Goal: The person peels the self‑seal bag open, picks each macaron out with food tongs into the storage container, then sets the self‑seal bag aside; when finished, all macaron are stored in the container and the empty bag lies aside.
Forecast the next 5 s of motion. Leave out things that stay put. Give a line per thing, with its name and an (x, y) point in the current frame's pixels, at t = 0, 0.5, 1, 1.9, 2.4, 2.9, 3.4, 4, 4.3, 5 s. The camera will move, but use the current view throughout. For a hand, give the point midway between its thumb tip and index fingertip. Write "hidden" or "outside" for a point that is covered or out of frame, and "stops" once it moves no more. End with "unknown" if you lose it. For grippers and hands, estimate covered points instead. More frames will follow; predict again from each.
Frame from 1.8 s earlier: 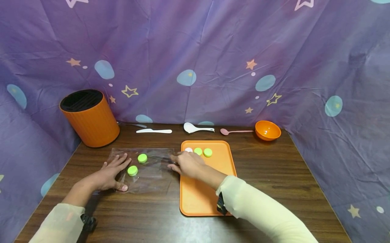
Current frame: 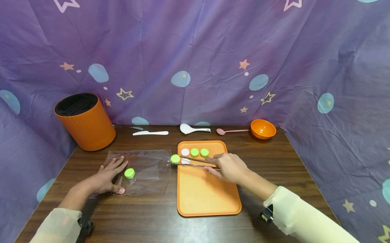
metal food tongs: (196, 163) (212, 164) (216, 165) (215, 165) (196, 166) (179, 170) (163, 172) (153, 172) (150, 172) (157, 171)
green macaron: (175, 159) (191, 159) (195, 161) stops
right hand: (210, 163) (225, 165) (229, 166) (227, 166) (209, 167) (193, 170) (180, 171) (168, 171) (168, 172) (171, 170)

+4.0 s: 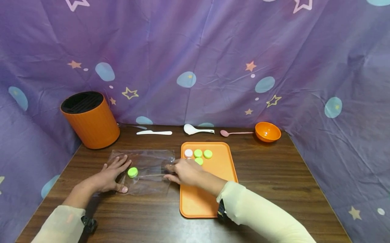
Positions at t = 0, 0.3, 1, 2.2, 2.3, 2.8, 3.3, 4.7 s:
metal food tongs: (156, 172) (154, 172) (161, 171) (188, 167) (191, 166) (209, 164) (225, 165) (229, 167)
green macaron: (133, 172) (133, 172) (139, 171) (167, 165) (170, 163) (188, 160) (204, 159) (208, 162)
right hand: (172, 171) (172, 173) (175, 170) (203, 168) (206, 167) (223, 166) (238, 168) (246, 170)

